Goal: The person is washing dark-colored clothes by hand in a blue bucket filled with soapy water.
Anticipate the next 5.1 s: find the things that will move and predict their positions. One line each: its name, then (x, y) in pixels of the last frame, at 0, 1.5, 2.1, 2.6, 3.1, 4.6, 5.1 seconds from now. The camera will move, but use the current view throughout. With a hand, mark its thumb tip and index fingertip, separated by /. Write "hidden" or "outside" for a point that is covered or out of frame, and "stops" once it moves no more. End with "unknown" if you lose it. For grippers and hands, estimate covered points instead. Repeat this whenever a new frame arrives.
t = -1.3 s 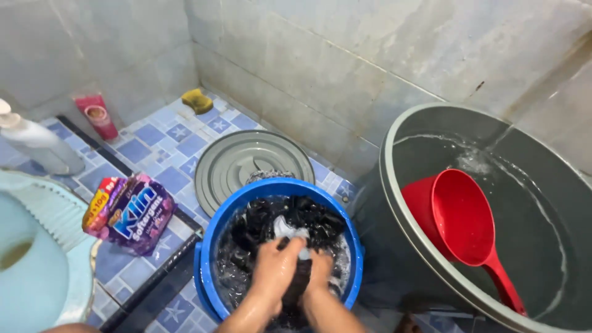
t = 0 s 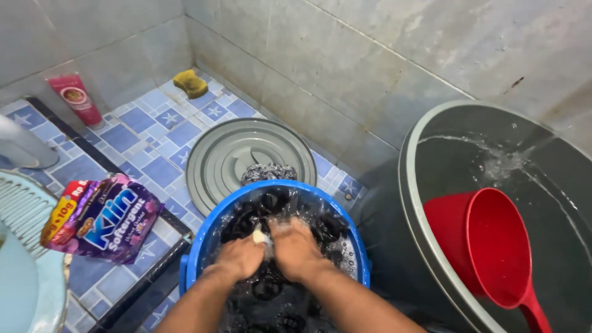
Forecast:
black and white garment: (265, 242) (268, 266) (310, 282) (262, 227) (261, 225) (303, 257) (285, 177)
left hand: (261, 244)/(256, 244) (240, 231)/(264, 240) (307, 277)/(307, 259) (274, 279)/(261, 236) (254, 262)/(254, 239) (309, 269)/(320, 267) (245, 227)/(220, 185)
right hand: (280, 243)/(271, 224) (267, 281)/(266, 306) (300, 236)/(287, 229) (272, 282)/(270, 238) (273, 265)/(270, 236) (322, 248)/(311, 246) (326, 159)/(307, 148)

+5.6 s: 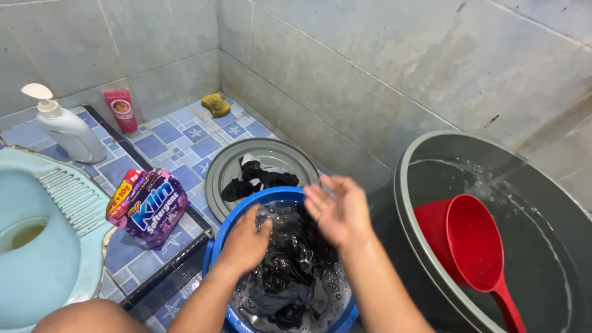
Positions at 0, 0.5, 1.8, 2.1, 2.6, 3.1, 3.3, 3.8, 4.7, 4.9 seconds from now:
black underwear with gray waistband: hidden (296, 256) (300, 238) (298, 219) (294, 253) (288, 250) (283, 251) (283, 250) (299, 277) (275, 266)
left hand: (269, 222)/(256, 204) (291, 247)/(289, 243) (306, 211)/(285, 159) (279, 199)/(261, 130) (282, 249)/(282, 231) (276, 256)/(260, 231) (266, 262)/(258, 232) (268, 233)/(256, 205) (289, 255)/(302, 257) (261, 236)/(275, 249)
right hand: (335, 179)/(321, 178) (283, 272)/(291, 248) (302, 262)/(297, 252) (357, 215)/(351, 203) (312, 253)/(313, 241) (293, 267)/(289, 252) (295, 271)/(287, 254) (303, 232)/(291, 241) (312, 226)/(307, 243) (286, 250)/(287, 276)

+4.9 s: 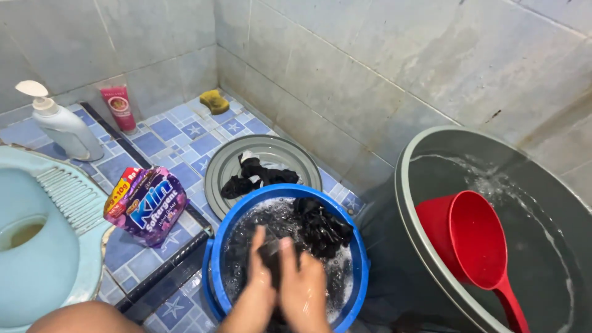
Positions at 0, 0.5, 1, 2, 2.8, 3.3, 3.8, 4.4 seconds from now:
black underwear with gray waistband: (274, 259) (303, 261) (297, 236) (282, 242) (289, 256) (277, 247) (299, 247) (271, 242)
left hand: (260, 230)/(274, 243) (293, 245)/(305, 252) (269, 246)/(266, 201) (264, 216)/(262, 234) (278, 242)/(295, 246) (248, 226)/(273, 231) (291, 233)/(274, 231) (261, 264)/(261, 241)
right hand: (285, 243)/(287, 269) (311, 222)/(310, 233) (340, 231)/(334, 225) (282, 240)/(283, 233) (296, 228)/(303, 247) (262, 256)/(281, 251) (329, 213)/(316, 223) (290, 273)/(282, 239)

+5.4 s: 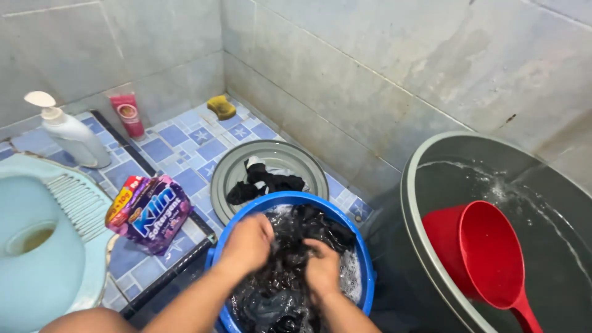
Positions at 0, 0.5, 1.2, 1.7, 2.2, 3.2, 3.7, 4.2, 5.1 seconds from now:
black underwear with gray waistband: (289, 250) (283, 263) (278, 261) (309, 267) (308, 229) (272, 259) (297, 255) (296, 258) (283, 261)
left hand: (261, 238)/(268, 237) (272, 243)/(297, 252) (265, 240)/(278, 252) (301, 242)/(315, 254) (314, 240)/(316, 212) (269, 243)/(257, 233) (292, 268)/(300, 254) (268, 236)/(279, 246) (274, 234)/(283, 235)
right hand: (310, 257)/(304, 240) (274, 270)/(274, 266) (278, 253)/(281, 282) (321, 219)/(311, 230) (329, 213)/(324, 216) (278, 264)/(275, 243) (313, 256)/(305, 252) (327, 237)/(311, 230) (294, 231)/(285, 249)

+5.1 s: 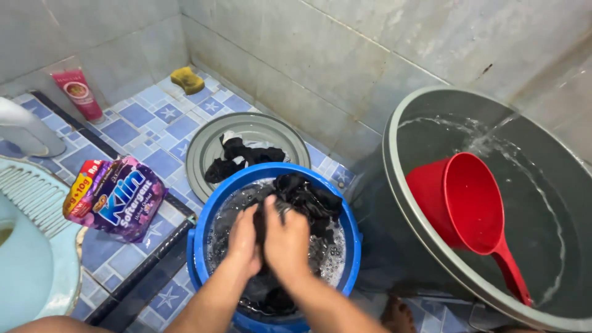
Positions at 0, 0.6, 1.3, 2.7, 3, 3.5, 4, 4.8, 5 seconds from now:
black underwear with gray waistband: (262, 231) (291, 221) (274, 221) (263, 232) (290, 256) (272, 226) (274, 235) (253, 238) (291, 252)
left hand: (251, 205)/(260, 206) (277, 198)/(293, 207) (273, 248)/(266, 227) (247, 216)/(259, 225) (278, 232)/(291, 241) (257, 196)/(257, 190) (269, 258)/(272, 209) (225, 199)/(256, 212) (281, 233)/(293, 242)
right hand: (269, 199)/(262, 219) (335, 186)/(294, 189) (289, 252)/(275, 224) (262, 230)/(261, 245) (305, 205)/(305, 219) (299, 201)/(287, 200) (278, 249)/(270, 225) (253, 225)/(249, 243) (304, 205)/(301, 227)

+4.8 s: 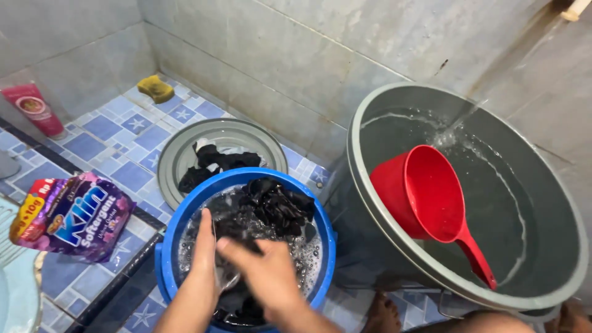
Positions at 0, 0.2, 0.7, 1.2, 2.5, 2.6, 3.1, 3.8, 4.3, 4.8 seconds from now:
black underwear with gray waistband: (231, 250) (272, 261) (254, 224) (243, 241) (241, 116) (222, 145) stops
blue-gray garment: (239, 294) (239, 294) (239, 294) (239, 294) (239, 294) (239, 294) (239, 294) (254, 234) (250, 218) (254, 247)
left hand: (205, 211)/(237, 223) (263, 242)/(276, 251) (234, 223)/(259, 223) (229, 207)/(257, 219) (195, 203)/(203, 204) (198, 205)/(210, 207) (229, 243)/(211, 234) (240, 228)/(232, 223) (207, 210)/(211, 195) (239, 207)/(258, 209)
right hand: (229, 236)/(227, 255) (286, 213)/(284, 235) (237, 232)/(263, 225) (255, 208)/(251, 210) (308, 132)/(284, 137) (298, 154)/(279, 154) (281, 250)/(274, 245) (284, 188)/(290, 203) (294, 194)/(323, 199) (274, 209)/(262, 221)

